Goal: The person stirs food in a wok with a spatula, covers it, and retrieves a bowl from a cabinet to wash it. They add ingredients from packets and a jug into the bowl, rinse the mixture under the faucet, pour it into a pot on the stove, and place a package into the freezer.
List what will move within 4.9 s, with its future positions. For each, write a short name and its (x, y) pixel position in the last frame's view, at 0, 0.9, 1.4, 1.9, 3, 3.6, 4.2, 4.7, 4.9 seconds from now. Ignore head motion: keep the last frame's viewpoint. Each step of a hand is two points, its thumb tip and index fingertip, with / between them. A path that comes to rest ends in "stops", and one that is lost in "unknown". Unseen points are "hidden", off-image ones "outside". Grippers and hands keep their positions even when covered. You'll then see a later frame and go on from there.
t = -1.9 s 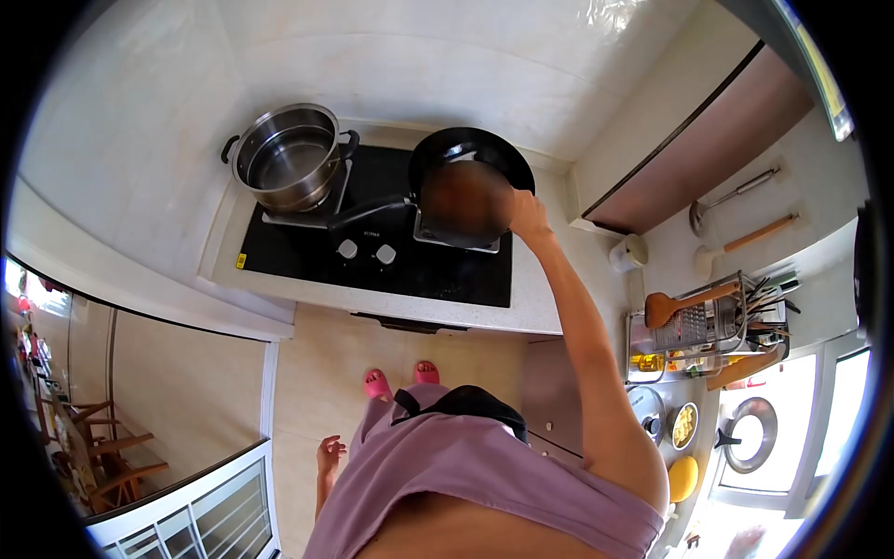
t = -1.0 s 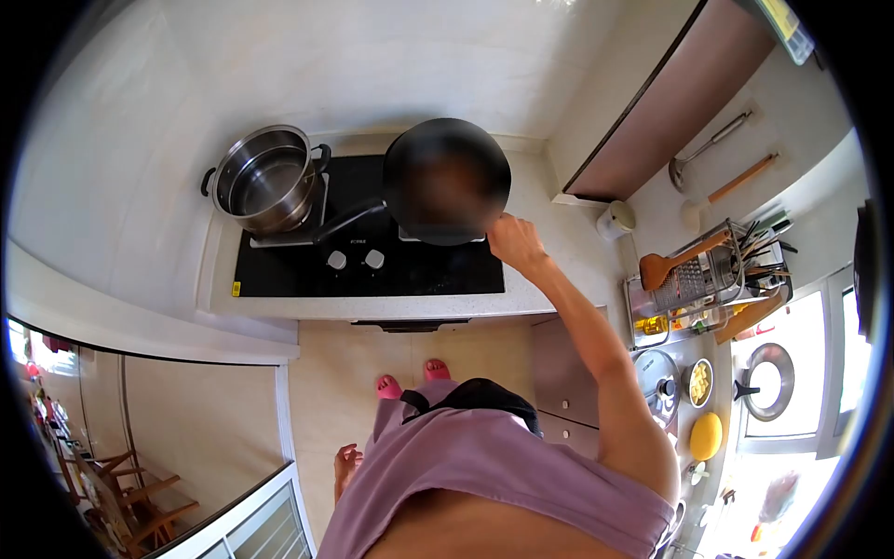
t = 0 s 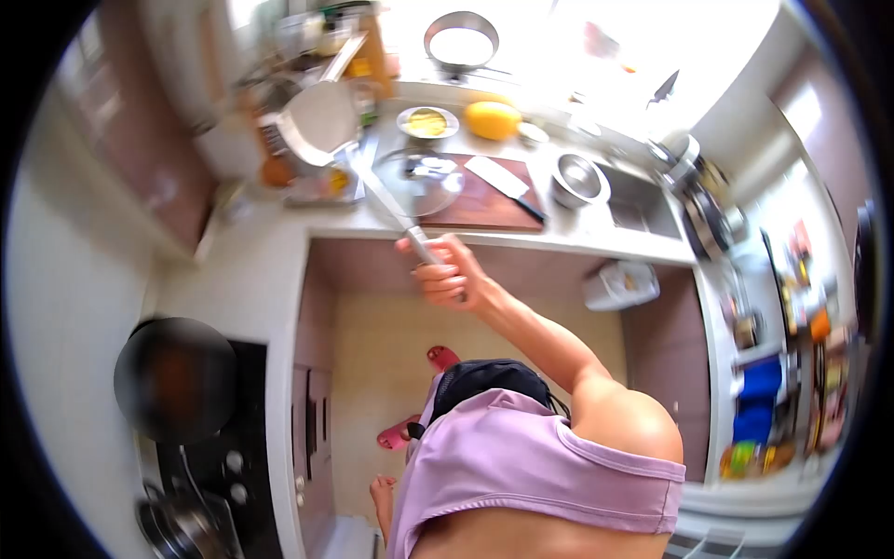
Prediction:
metal spatula: (372, 182) (610, 252) (609, 268) (615, 241) stops
steel-rimmed wok lid: (461, 43) (461, 43) (461, 39) (479, 54) (156, 373) stops
left hand: (382, 475)/(392, 481) (465, 96)/(457, 90) (461, 64)/(458, 61) (482, 101)/(479, 95) (140, 382)/(137, 381) (138, 391)/(128, 376) (410, 322)/(404, 325) (405, 260)/(401, 266) (367, 247)/(369, 244)
right hand: (430, 242)/(399, 242) (608, 255)/(619, 247) (624, 272)/(638, 269) (613, 219)/(620, 211) (523, 297)/(526, 294) (577, 331)/(573, 330) (553, 293)/(551, 291) (567, 244)/(560, 256) (588, 270)/(579, 283)

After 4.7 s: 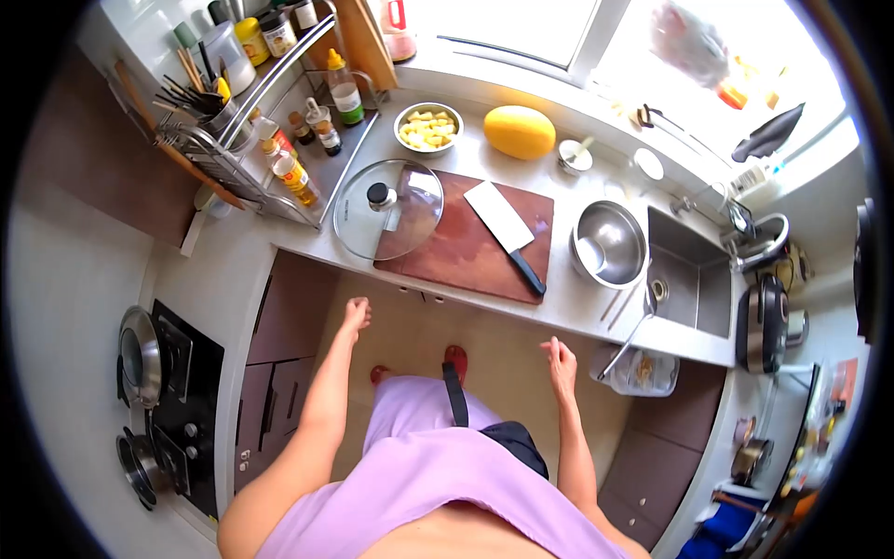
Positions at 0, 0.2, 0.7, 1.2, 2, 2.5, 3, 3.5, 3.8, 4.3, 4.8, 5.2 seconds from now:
mauve cabinet door with child-lock tab: (377, 279) (377, 279) (363, 292) (323, 317) (373, 291) (369, 287) (388, 268) stops
mauve cabinet door with long brass handle: (291, 310) (291, 310) (291, 310) (291, 310) (291, 310) (294, 324) (318, 314) (349, 287) (352, 277) (356, 278) (348, 292) (313, 327)
white bowl with black leaf pattern: hidden hidden hidden hidden hidden hidden (292, 310) (292, 310) (289, 284) (290, 284) (305, 333) (306, 402)
left hand: (367, 296)/(366, 299) (339, 267)/(342, 264) (343, 287)/(339, 288) (304, 325)/(294, 313) (334, 312)/(331, 292) (274, 329)/(260, 324) (352, 318)/(317, 317) (311, 313)/(307, 306) (292, 286)/(284, 279) (289, 284)/(287, 280) (313, 338)/(314, 335) (311, 417)/(311, 412)
right hand: (555, 339)/(544, 348) (572, 376)/(557, 383) (471, 312)/(474, 302) (453, 297)/(468, 272) (393, 317)/(407, 304) (398, 319)/(410, 306) (346, 355)/(345, 338) (379, 330)/(382, 323) (382, 332)/(383, 322) (383, 333)/(383, 327) (378, 334)/(378, 324) (337, 362)/(331, 348)

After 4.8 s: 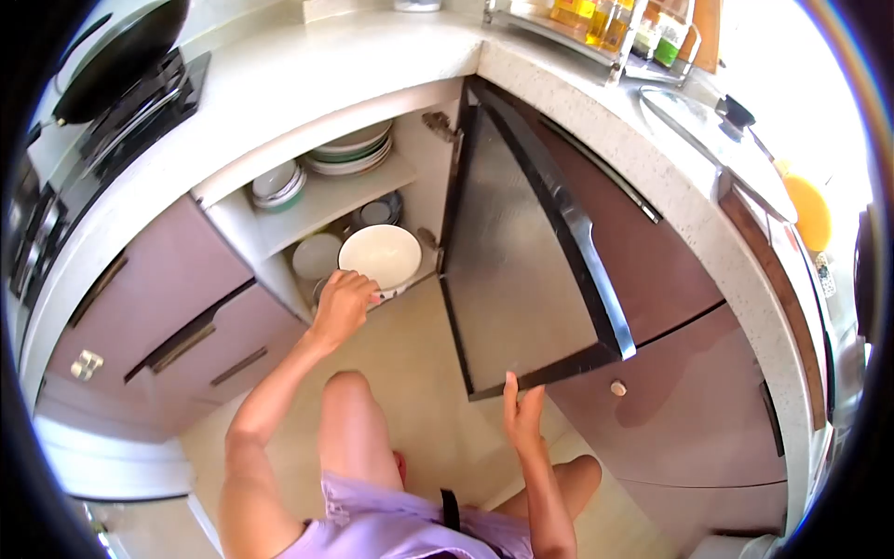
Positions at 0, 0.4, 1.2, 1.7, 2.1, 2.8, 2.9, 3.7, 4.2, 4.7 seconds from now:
mauve cabinet door with long brass handle: (524, 259) (412, 258) (426, 215) (426, 215) hidden hidden hidden hidden hidden hidden
white bowl with black leaf pattern: (380, 259) (224, 446) (587, 458) hidden hidden hidden hidden hidden hidden hidden
left hand: (366, 297)/(374, 294) (222, 464)/(232, 459) (420, 472)/(434, 470) unknown
right hand: (506, 380)/(518, 360) (381, 378)/(405, 338) (546, 406)/(481, 363) unknown

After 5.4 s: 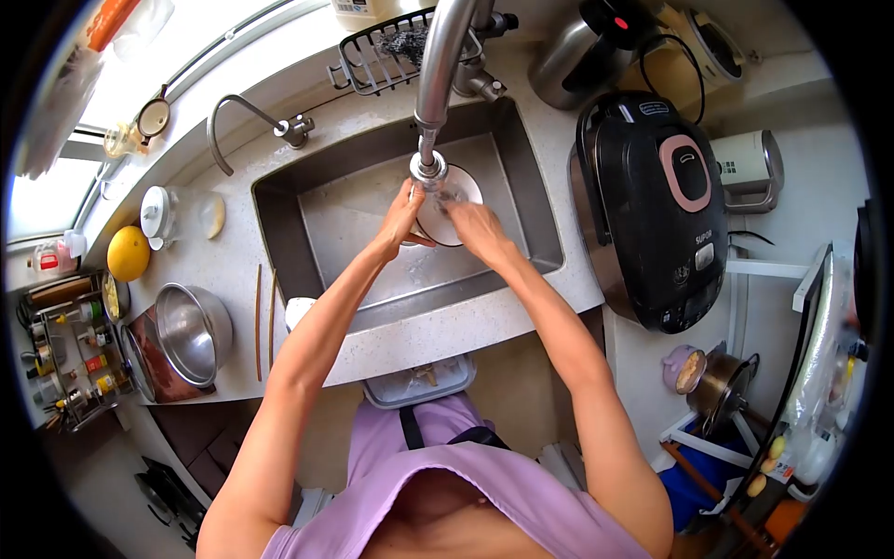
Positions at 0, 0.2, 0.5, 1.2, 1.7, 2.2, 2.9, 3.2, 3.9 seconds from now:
white bowl with black leaf pattern: (448, 204) (453, 194) (450, 190) (436, 194) (429, 200) (385, 212) (338, 239) (362, 233) (323, 229)
small grey-white dishcloth: (448, 205) (431, 218) (430, 214) (441, 198) (465, 197) (486, 119) (483, 172) (477, 227) (385, 62)
left hand: (425, 182)/(422, 175) (430, 176)/(429, 179) (439, 178)/(433, 166) (434, 180)/(430, 166) (414, 190)/(404, 172) (365, 224)/(392, 201) (321, 249)/(345, 264) (362, 241)/(384, 234) (321, 237)/(333, 213)
right hand: (440, 212)/(440, 206) (446, 215)/(434, 209) (443, 219)/(432, 206) (458, 218)/(438, 201) (477, 213)/(460, 195) (495, 110)/(513, 89) (491, 125)/(490, 158) (458, 200)/(466, 204) (428, 239)/(428, 230)

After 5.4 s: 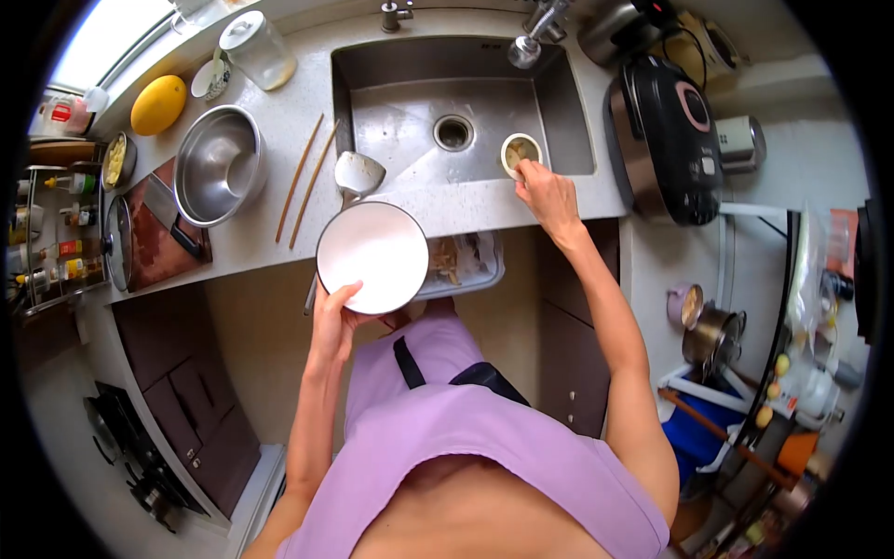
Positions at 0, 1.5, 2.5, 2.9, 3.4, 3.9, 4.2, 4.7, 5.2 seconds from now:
white bowl with black leaf pattern: (372, 257) (351, 319) (360, 305) (371, 288) (413, 177) (426, 147) (433, 136) (438, 131) (438, 141)
round sink strainer: (521, 154) (453, 253) (455, 261) (475, 269) (468, 126) (453, 133) stops
left hand: (359, 281)/(352, 259) (335, 331)/(323, 299) (343, 319)/(338, 292) (353, 304)/(346, 272) (393, 204)/(374, 192) (409, 177)/(390, 171) (418, 165)/(394, 160) (422, 160)/(398, 155) (423, 172)/(395, 161)
right hand: (521, 184)/(528, 176) (470, 251)/(466, 245) (457, 277)/(460, 271) (479, 297)/(482, 286) (480, 142)/(476, 134) (561, 28)/(562, 37) (558, 19)/(557, 29) (506, 78)/(504, 78) (537, 29)/(568, 26)

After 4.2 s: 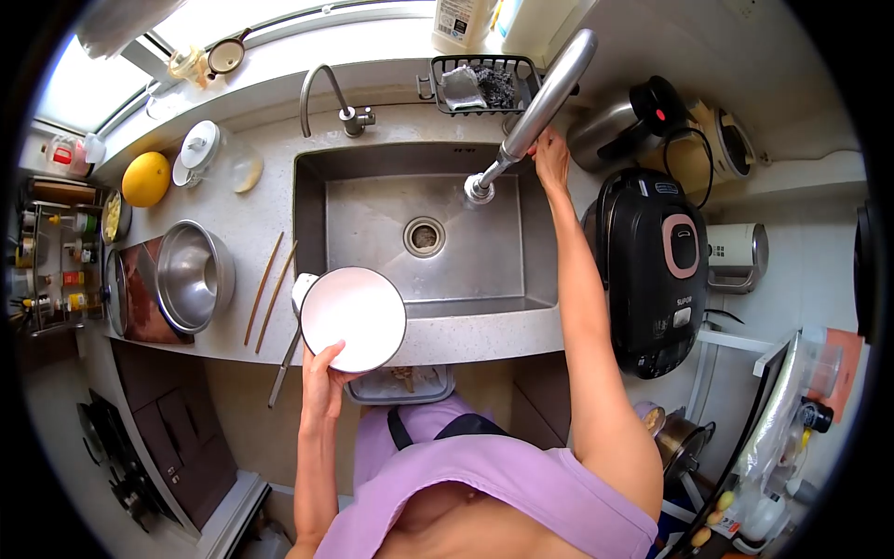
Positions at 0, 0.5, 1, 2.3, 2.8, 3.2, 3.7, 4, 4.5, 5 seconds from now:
mauve cabinet door with child-lock tab: hidden hidden hidden hidden (168, 322) (168, 322) (168, 322) (163, 324) (149, 365) (143, 368)
white bowl with black leaf pattern: (352, 319) (356, 316) (355, 327) (348, 294) (132, 342) (134, 304) stops
left hand: (340, 341)/(330, 317) (343, 340)/(332, 315) (344, 350)/(329, 321) (336, 314)/(310, 264) (144, 358)/(134, 342) (140, 316)/(138, 310) (146, 331)/(146, 327) (146, 333)/(147, 330) (136, 389)/(135, 387) (171, 347)/(168, 342)
right hand: (538, 126)/(537, 134) (471, 199)/(468, 201) (516, 132)/(555, 125) (448, 283)/(446, 267) (393, 306)/(392, 270) (162, 445)/(175, 413) (200, 366)/(190, 354) (146, 390)/(140, 383) (151, 375)/(142, 366) (156, 350)/(151, 335)

